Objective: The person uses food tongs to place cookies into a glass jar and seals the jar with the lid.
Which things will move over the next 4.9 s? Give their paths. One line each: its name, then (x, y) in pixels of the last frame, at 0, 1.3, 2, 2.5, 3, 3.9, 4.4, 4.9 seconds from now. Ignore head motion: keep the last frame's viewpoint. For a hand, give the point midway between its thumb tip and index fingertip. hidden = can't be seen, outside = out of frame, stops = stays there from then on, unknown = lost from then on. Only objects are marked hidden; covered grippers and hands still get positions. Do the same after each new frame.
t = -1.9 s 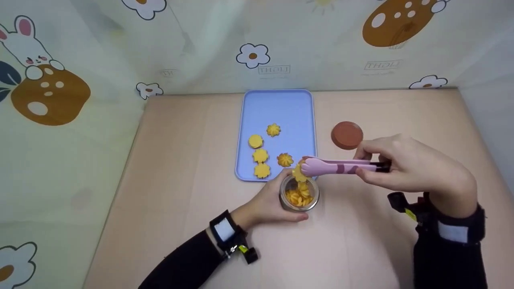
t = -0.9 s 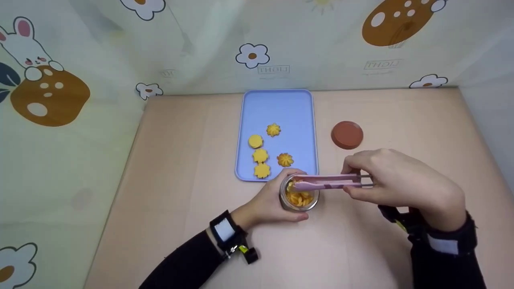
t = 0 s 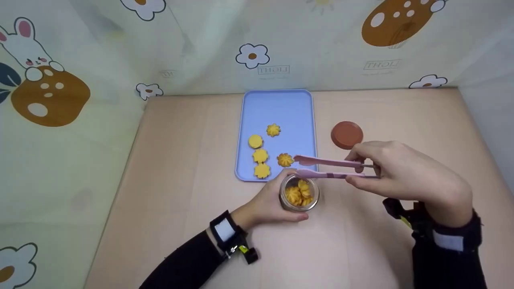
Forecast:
pink food tongs: (336, 169) (295, 131) (292, 133) (292, 134) (292, 134) (297, 132) (304, 124) (294, 131)
yellow swirl cookie: (274, 130) (274, 130) (274, 130) (274, 128) (274, 128) (278, 128) (264, 129) (254, 131)
right hand: (347, 178) (301, 138) (297, 140) (298, 141) (298, 143) (302, 141) (311, 135) (300, 141)

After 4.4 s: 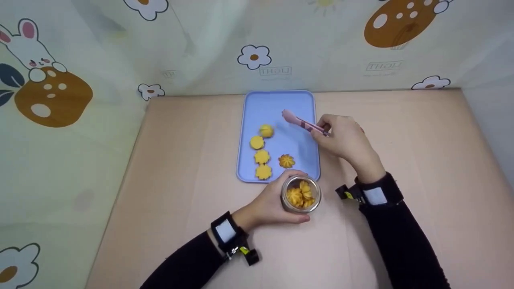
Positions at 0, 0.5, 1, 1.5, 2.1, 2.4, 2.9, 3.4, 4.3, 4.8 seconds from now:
pink food tongs: (306, 125) (295, 132) (273, 143) (274, 148) (298, 130) (320, 145) (343, 172) (339, 189) (332, 171) (309, 143)
round yellow cookie: (257, 142) (257, 142) (257, 142) (253, 143) (270, 121) (281, 144) (302, 174) (301, 192) (295, 196) (295, 196)
right hand: (312, 137) (302, 143) (279, 153) (281, 157) (305, 140) (330, 152) (356, 180) (350, 195) (343, 177) (319, 152)

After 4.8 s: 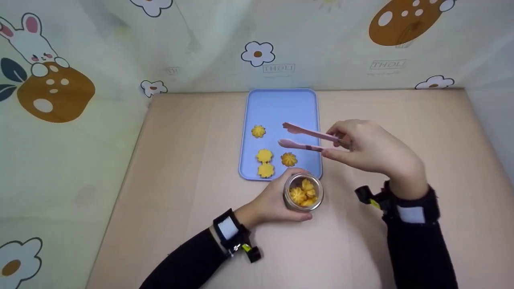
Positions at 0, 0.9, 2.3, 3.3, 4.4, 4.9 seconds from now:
pink food tongs: (312, 140) (273, 129) (285, 131) (321, 125) (341, 180) (341, 182)
yellow swirl cookie: (259, 131) (259, 131) (269, 130) (293, 120) (304, 184) (305, 190)
right hand: (322, 149) (279, 134) (293, 136) (329, 136) (351, 185) (350, 188)

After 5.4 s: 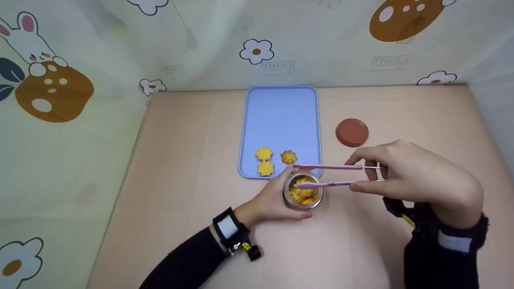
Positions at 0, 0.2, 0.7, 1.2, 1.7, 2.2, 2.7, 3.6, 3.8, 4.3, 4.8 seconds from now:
pink food tongs: (337, 176) (333, 158) (318, 146) (309, 155) (306, 156) (313, 145) (314, 136) (316, 136) (319, 134) (347, 146) (348, 179)
browned swirl cookie: (289, 157) (289, 157) (289, 157) (289, 157) (289, 156) (296, 144) (296, 132) (298, 131) (299, 129) (306, 140) (306, 177)
right hand: (348, 182) (345, 167) (327, 154) (317, 161) (314, 162) (321, 151) (324, 144) (326, 144) (329, 143) (361, 160) (361, 189)

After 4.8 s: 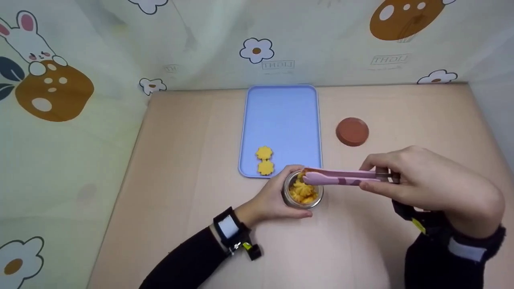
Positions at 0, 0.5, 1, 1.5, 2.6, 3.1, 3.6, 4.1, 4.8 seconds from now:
pink food tongs: (349, 177) (336, 186) (339, 183) (331, 186) (289, 145) (285, 150) (285, 154) (288, 150) (310, 135)
browned swirl cookie: (306, 176) (299, 187) (300, 186) (297, 189) (295, 193) stops
flat yellow scalloped cookie: (264, 153) (264, 153) (264, 153) (264, 153) (264, 153) (264, 153) (264, 153) (269, 150) (285, 137)
right hand: (361, 188) (348, 194) (348, 191) (341, 194) (297, 153) (293, 157) (294, 161) (297, 157) (322, 143)

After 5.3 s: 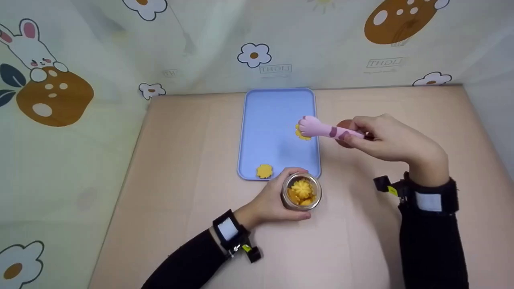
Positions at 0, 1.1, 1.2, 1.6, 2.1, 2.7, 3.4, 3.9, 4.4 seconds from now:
pink food tongs: (333, 132) (342, 176) (342, 177) (338, 182) (338, 181) (335, 181) (332, 184) (334, 178) (336, 190)
flat yellow scalloped cookie: (304, 132) (305, 188) (305, 189) (304, 191) (304, 190) (304, 192) (304, 192) (304, 187) (305, 186)
right hand: (342, 144) (356, 184) (355, 185) (353, 189) (353, 188) (348, 189) (344, 191) (348, 185) (351, 197)

